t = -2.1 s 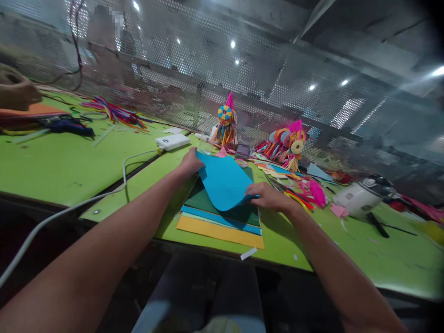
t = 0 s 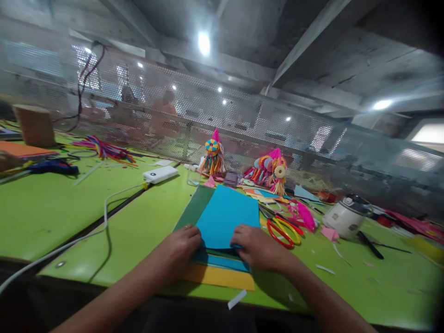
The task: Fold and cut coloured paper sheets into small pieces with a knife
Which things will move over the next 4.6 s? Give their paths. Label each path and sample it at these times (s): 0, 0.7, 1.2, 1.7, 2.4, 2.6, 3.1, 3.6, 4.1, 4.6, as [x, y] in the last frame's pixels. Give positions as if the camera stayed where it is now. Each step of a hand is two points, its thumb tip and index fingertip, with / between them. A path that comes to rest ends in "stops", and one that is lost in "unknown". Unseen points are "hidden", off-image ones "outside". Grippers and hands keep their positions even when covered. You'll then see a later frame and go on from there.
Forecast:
blue paper sheet: [228, 216] [217, 209] [212, 210] [209, 211] stops
left hand: [198, 242]/[195, 254] [189, 251]/[196, 232] [190, 252]/[195, 237] [191, 255]/[194, 232] [191, 259]/[193, 240] [191, 261]/[193, 240] [190, 258]/[193, 238] [192, 253]/[194, 239] [191, 253]/[195, 236] [192, 255]/[194, 242]
right hand: [237, 250]/[233, 251] [226, 200]/[239, 204] [206, 200]/[211, 204] [205, 201]/[209, 200] stops

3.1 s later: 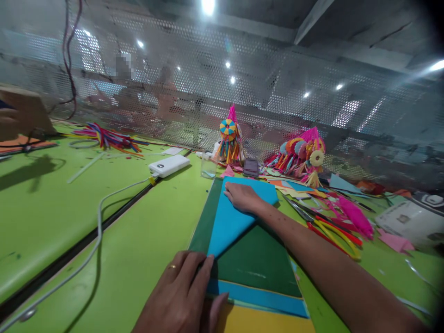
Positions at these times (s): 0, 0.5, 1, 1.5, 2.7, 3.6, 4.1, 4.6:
left hand: [217, 289]/[218, 260] [220, 285]/[220, 262] [217, 283]/[221, 257] [218, 286]/[220, 265] [273, 309]/[243, 245] [271, 310]/[253, 252] [269, 307]/[253, 253] [266, 299]/[250, 248]

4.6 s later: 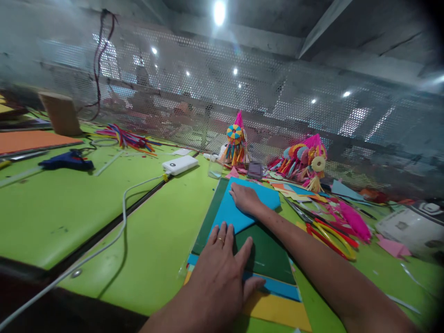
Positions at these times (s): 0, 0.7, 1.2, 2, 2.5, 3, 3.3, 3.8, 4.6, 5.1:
blue paper sheet: [240, 213] [240, 212] [238, 212] [238, 212] [238, 213] [237, 213] [238, 212] [240, 212] [244, 204] [243, 211]
left hand: [264, 282]/[252, 240] [264, 281]/[249, 243] [264, 282]/[249, 244] [263, 282]/[250, 246] [263, 282]/[250, 247] [262, 282]/[252, 246] [262, 281]/[252, 248] [261, 279]/[251, 247] [239, 224]/[244, 215] [231, 213]/[233, 211]

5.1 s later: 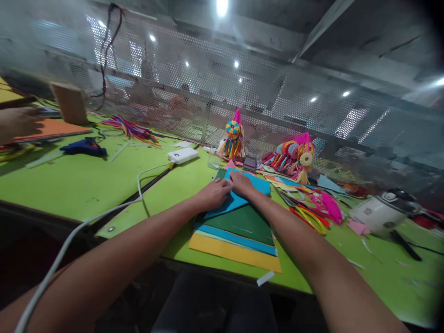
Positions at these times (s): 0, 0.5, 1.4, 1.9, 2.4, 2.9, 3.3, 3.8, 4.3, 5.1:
blue paper sheet: [237, 196] [241, 191] [240, 189] [239, 190] [240, 190] [241, 186] [241, 186] [232, 186] stops
left hand: [226, 197]/[228, 196] [228, 197]/[228, 195] [228, 195]/[227, 195] [229, 195]/[228, 195] [228, 194]/[228, 194] [232, 201]/[229, 194] [234, 201]/[230, 195] [233, 208]/[230, 211] [235, 210]/[229, 212] [236, 210]/[232, 210]
right hand: [227, 179]/[230, 179] [216, 230]/[214, 215] [216, 232]/[218, 212] [231, 220]/[232, 207] [244, 213]/[246, 205] [237, 218]/[233, 207] [245, 208]/[246, 201] [237, 213]/[234, 203] [253, 198]/[257, 200] [257, 197]/[262, 200]

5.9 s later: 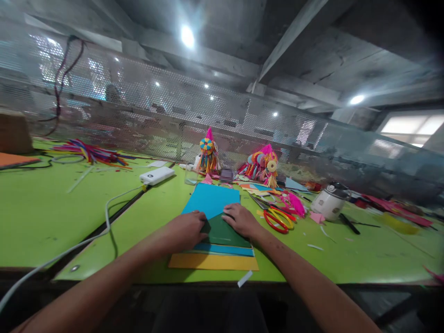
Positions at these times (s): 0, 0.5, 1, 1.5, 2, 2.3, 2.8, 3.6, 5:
blue paper sheet: [210, 201] [206, 205] [208, 204] [209, 206] [212, 207] [215, 204] [221, 186] [214, 219] [219, 211]
left hand: [206, 235]/[204, 231] [180, 250]/[181, 241] [171, 228]/[184, 231] [182, 212]/[189, 214] [205, 198]/[198, 197] [203, 193]/[198, 190] [213, 179]/[209, 177] [194, 210]/[192, 217] [193, 215]/[185, 216]
right hand: [222, 217]/[222, 213] [223, 216]/[222, 213] [227, 215]/[224, 214] [234, 208]/[231, 210] [238, 203]/[243, 206] [242, 195]/[249, 200] [250, 182]/[253, 184] [246, 226]/[240, 227] [243, 219]/[252, 226]

